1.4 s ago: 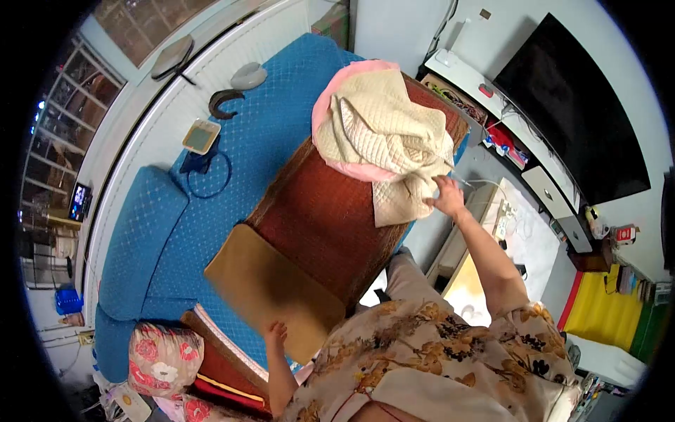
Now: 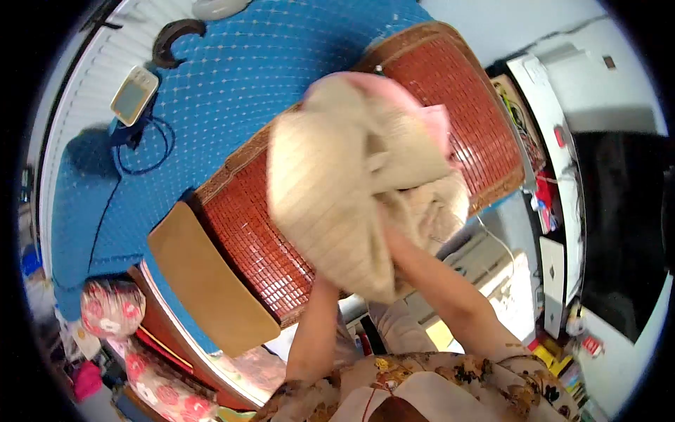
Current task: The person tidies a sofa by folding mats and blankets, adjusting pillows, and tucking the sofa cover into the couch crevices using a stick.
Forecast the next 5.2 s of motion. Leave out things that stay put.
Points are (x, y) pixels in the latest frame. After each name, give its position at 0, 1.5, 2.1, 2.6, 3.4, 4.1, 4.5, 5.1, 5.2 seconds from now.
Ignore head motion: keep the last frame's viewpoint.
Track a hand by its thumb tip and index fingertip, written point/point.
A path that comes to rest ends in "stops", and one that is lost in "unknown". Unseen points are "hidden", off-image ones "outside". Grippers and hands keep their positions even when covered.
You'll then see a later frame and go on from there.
cream and pink quilted blanket: (364, 179) (253, 339) (169, 396) hidden hidden hidden hidden (154, 400) (153, 401)
green and gold pillow: hidden (335, 181) (208, 382) (192, 414) (144, 350) (156, 349) stops
left hand: (342, 217)/(344, 214) (241, 376)/(251, 368) outside/(169, 411) unknown
right hand: (342, 218)/(352, 197) (391, 229)/(400, 214) (231, 395)/(235, 392) (199, 418)/(202, 417) (132, 376)/(130, 372) (217, 356)/(219, 350) (244, 389)/(246, 382) (266, 381)/(268, 374) (272, 379)/(274, 371)

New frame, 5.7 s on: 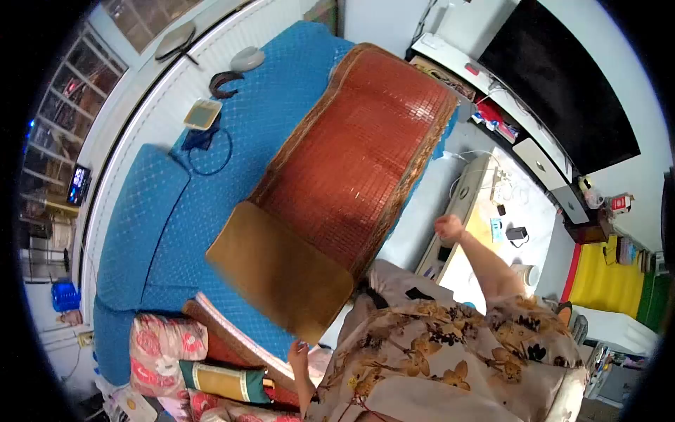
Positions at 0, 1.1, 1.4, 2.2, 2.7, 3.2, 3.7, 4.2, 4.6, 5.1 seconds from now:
red bamboo mat with tan backing: (332, 190) (350, 177) (351, 180) (311, 211) (311, 234) (306, 236) (311, 214) (311, 215) (306, 220) (288, 326)
left hand: (305, 347)/(299, 340) (377, 230)/(370, 231) (381, 227)/(373, 227) (326, 321)/(322, 318) (295, 332)/(290, 333) (281, 316)/(272, 325) (308, 263)/(292, 258) (310, 264)/(301, 270) (312, 263)/(307, 268) (343, 367)/(338, 371)
right hand: (435, 227)/(434, 225) (447, 96)/(451, 100) (453, 98)/(455, 103) (335, 174)/(327, 167) (329, 250)/(322, 246) (349, 172)/(353, 166) (325, 197)/(323, 190) (325, 202)/(321, 193) (317, 229)/(307, 225) (316, 330)/(305, 329)

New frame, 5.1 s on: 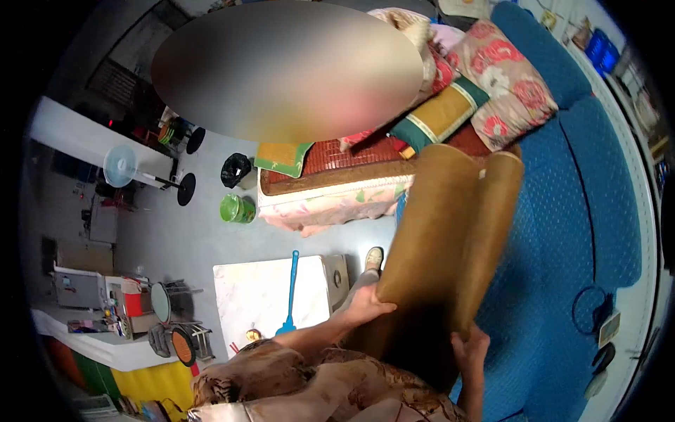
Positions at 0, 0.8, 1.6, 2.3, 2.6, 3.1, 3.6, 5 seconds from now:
cream and pink quilted blanket: (406, 32) (406, 32) (406, 32) (406, 32) (406, 32) (406, 32) (406, 32) (386, 51)
red bamboo mat with tan backing: (448, 253) (259, 157) (295, 129) (305, 142) stops
left hand: (395, 306)/(392, 288) (251, 183)/(249, 182) (294, 139)/(291, 136) (207, 60)/(212, 65) (234, 43)/(242, 47) (335, 16)/(358, 20) (365, 16)/(388, 21) (400, 77)/(403, 84)
right hand: (453, 334)/(462, 325) (273, 165)/(274, 156) (294, 154)/(294, 153) (329, 183)/(331, 180) (355, 176)/(356, 174) (438, 161)/(437, 161) (423, 122)/(426, 124) (419, 39)/(420, 40)

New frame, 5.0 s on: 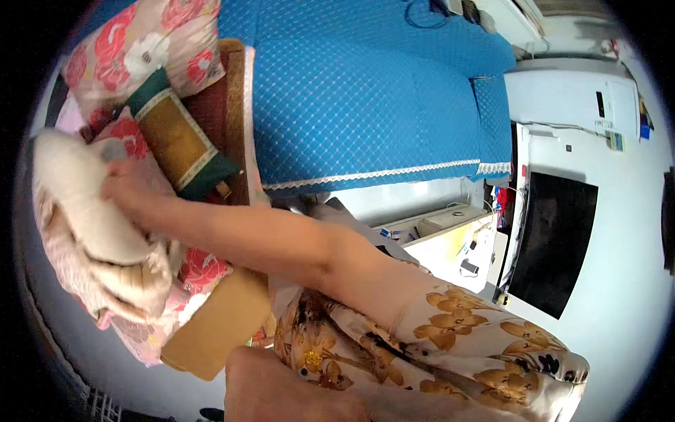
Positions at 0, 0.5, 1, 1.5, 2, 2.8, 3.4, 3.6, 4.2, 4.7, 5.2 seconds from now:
cream and pink quilted blanket: (100, 232) (272, 106) (350, 110) stops
left hand: (184, 229)/(187, 219) (286, 153)/(308, 129) (597, 192)/(600, 205) (621, 224)/(626, 232) (605, 248)/(607, 257) (594, 218)/(597, 224) (592, 169)/(594, 174) (584, 158)/(584, 162) (479, 120)/(476, 114) (485, 114)/(481, 112) (495, 109)/(495, 100)
right hand: (107, 193)/(105, 189) (442, 82)/(429, 65) (453, 161)/(446, 152) (453, 214)/(447, 207) (469, 223)/(464, 216) (509, 202)/(507, 197) (514, 177)/(511, 174) (516, 156)/(513, 153) (502, 96)/(500, 92) (490, 85)/(488, 81) (495, 85)/(496, 80)

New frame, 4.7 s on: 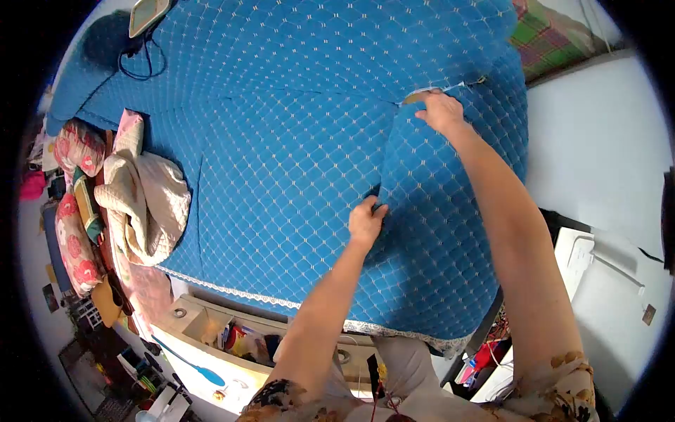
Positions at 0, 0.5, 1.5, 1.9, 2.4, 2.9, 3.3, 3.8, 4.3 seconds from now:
blue lace-trimmed armrest cover: (443, 211) (442, 207) (451, 180) (452, 181) (451, 195) (434, 241) (427, 230) stops
left hand: (381, 208)/(373, 200) (409, 196)/(403, 166) (412, 118)/(397, 120) (418, 110)/(399, 114) (409, 148)/(395, 134) (397, 310)/(380, 288) (336, 325)/(324, 311) (226, 364)/(220, 362) (233, 373)/(234, 367)
right hand: (421, 112)/(422, 98) (438, 109)/(434, 89) (465, 121)/(462, 103) (467, 124)/(462, 102) (466, 124)/(462, 105) (400, 230)/(389, 214) (375, 267)/(371, 257) (389, 284)/(389, 271) (238, 367)/(247, 355)

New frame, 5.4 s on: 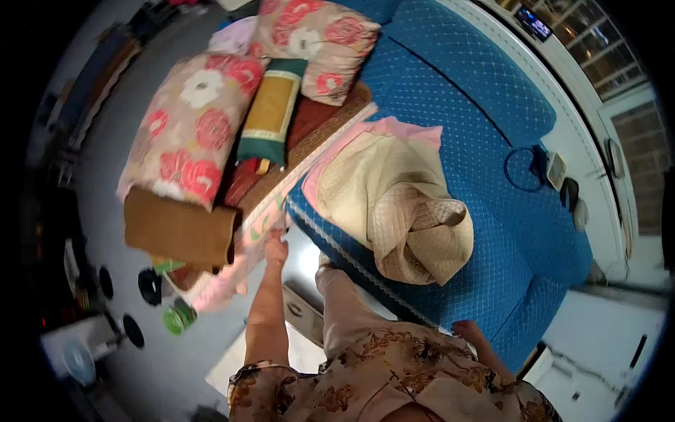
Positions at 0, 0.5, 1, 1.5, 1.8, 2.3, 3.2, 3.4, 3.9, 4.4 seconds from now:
flat wooden stick: (264, 166) (264, 166) (275, 173) (271, 128) (397, 205) (547, 384) (511, 398) (527, 388) (538, 353) (541, 337)
left hand: (285, 242)/(281, 229) (273, 181)/(270, 171) (271, 182)/(266, 178) (240, 126)/(242, 127) (393, 212)/(390, 209) (517, 395)/(520, 395) (496, 391)/(496, 388) (505, 389)/(503, 385) (529, 358)/(522, 355) (526, 345)/(523, 344)
right hand: (454, 326)/(454, 325) (436, 328)/(438, 325) (431, 333)/(431, 330) (441, 361)/(441, 357) (452, 353)/(454, 345) (522, 386)/(514, 374) (494, 408)/(500, 404) (507, 405)/(514, 399) (527, 374)/(532, 368) (538, 359)/(538, 358)

